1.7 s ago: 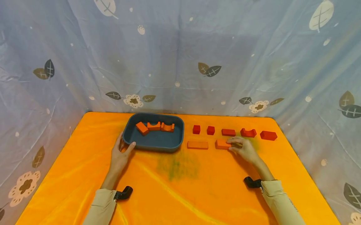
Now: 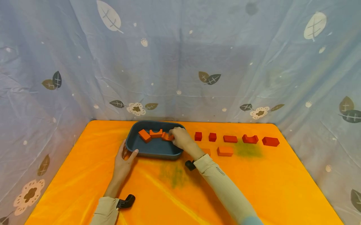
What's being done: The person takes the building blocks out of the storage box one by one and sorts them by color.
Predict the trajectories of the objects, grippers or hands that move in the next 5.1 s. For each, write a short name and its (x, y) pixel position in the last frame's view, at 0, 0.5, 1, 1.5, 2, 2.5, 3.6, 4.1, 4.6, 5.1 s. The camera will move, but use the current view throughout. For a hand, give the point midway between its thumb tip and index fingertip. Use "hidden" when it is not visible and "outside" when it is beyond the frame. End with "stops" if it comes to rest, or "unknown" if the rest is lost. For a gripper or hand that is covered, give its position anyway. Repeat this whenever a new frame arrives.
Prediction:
orange arch block: (167, 136) (179, 136) (214, 137) (244, 151) (245, 152) hidden (245, 152) stops
orange arch block: (156, 134) (156, 134) (156, 134) (156, 134) (156, 134) (156, 134) (156, 135) (157, 135) (165, 135) (182, 132)
right hand: (171, 139) (181, 135) (220, 137) (248, 148) (251, 152) (230, 141) (158, 138) (159, 138) (167, 136) (186, 133)

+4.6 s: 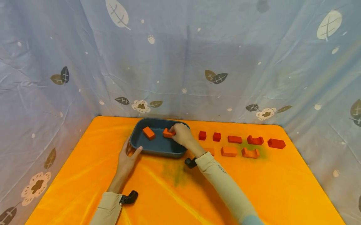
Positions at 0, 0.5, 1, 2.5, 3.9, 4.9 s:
orange arch block: (169, 134) (187, 131) (226, 132) (272, 154) stops
orange rectangular block: (149, 133) (149, 133) (149, 133) (149, 133) (149, 132) (161, 133)
right hand: (171, 134) (191, 132) (232, 134) (276, 149) (151, 132) (160, 133)

